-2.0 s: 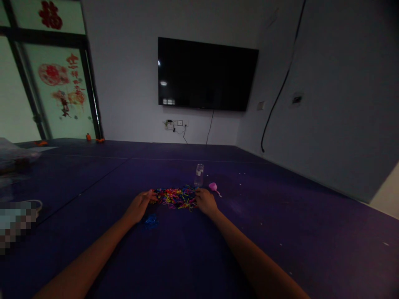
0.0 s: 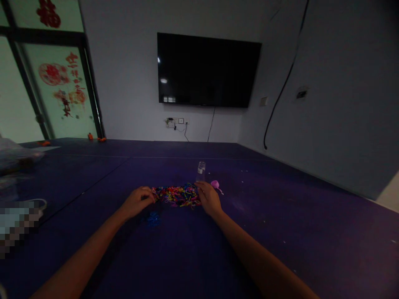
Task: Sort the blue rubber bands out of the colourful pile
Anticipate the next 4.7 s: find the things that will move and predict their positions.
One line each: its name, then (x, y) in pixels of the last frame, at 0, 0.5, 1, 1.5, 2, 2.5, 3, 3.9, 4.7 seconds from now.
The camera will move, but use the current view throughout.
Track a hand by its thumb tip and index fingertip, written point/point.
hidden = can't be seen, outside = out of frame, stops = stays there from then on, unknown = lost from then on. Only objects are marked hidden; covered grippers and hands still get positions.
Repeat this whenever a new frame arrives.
left hand: (154, 198)/(154, 206) (169, 206)/(174, 203) (163, 198)/(165, 204) (156, 193)/(161, 192) (161, 196)/(169, 192) (163, 195)/(171, 191) (163, 194)/(171, 195) (151, 189)/(159, 194) (151, 189)/(159, 195)
right hand: (199, 188)/(192, 185) (180, 208)/(173, 203) (194, 193)/(195, 198) (187, 198)/(184, 197) (177, 203)/(175, 205) (178, 202)/(175, 200) (196, 191)/(191, 190) (195, 199)/(186, 197) (198, 197)/(187, 189)

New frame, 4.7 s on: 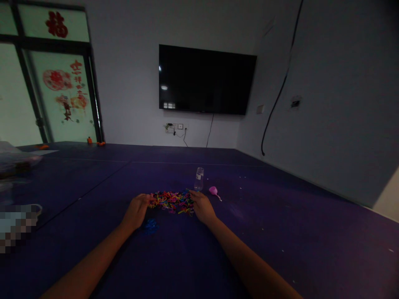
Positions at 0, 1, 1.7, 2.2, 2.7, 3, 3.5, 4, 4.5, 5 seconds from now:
left hand: (149, 195)/(157, 201) (164, 206)/(165, 206) (151, 205)/(149, 216) (152, 197)/(152, 209) (152, 197)/(153, 208) (152, 197)/(153, 208) (158, 201)/(157, 205) (162, 209)/(164, 212) (161, 203)/(162, 216) (159, 201)/(159, 217)
right hand: (196, 203)/(185, 195) (175, 219)/(163, 210) (194, 205)/(186, 200) (192, 206)/(186, 206) (194, 202)/(185, 199) (194, 202)/(185, 197) (192, 203)/(183, 196) (175, 220)/(162, 212) (209, 195)/(203, 190) (205, 198)/(202, 203)

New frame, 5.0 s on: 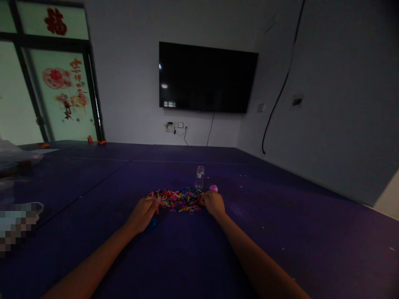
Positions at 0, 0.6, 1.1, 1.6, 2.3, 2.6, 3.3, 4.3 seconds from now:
right hand: (205, 196)/(202, 202) (203, 195)/(198, 196) (204, 195)/(197, 192) (206, 197)/(202, 200) (206, 196)/(203, 200) (203, 198)/(199, 199) (204, 196)/(199, 199) (205, 196)/(200, 194)

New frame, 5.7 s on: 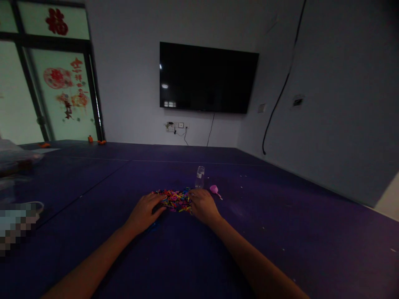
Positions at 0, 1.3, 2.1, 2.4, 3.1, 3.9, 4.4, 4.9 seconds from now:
left hand: (165, 207)/(167, 199) (155, 199)/(160, 200) (157, 194)/(166, 199) (154, 189)/(162, 196) (151, 189)/(143, 212) (152, 188)/(154, 207) (144, 186)/(149, 201) (154, 195)/(154, 206)
right hand: (192, 203)/(186, 198) (188, 207)/(181, 204) (185, 207)/(179, 204) (185, 208)/(179, 203) (188, 206)/(182, 204) (189, 205)/(182, 202) (191, 203)/(185, 201) (181, 213)/(172, 210)

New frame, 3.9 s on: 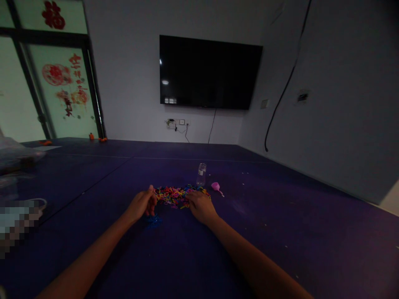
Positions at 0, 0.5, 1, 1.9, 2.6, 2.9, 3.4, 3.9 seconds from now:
right hand: (190, 202)/(184, 199) (193, 200)/(187, 197) (183, 210)/(174, 206) (197, 193)/(194, 194) (181, 208)/(175, 203) (182, 207)/(177, 204) (182, 208)/(177, 205) (186, 202)/(182, 200)

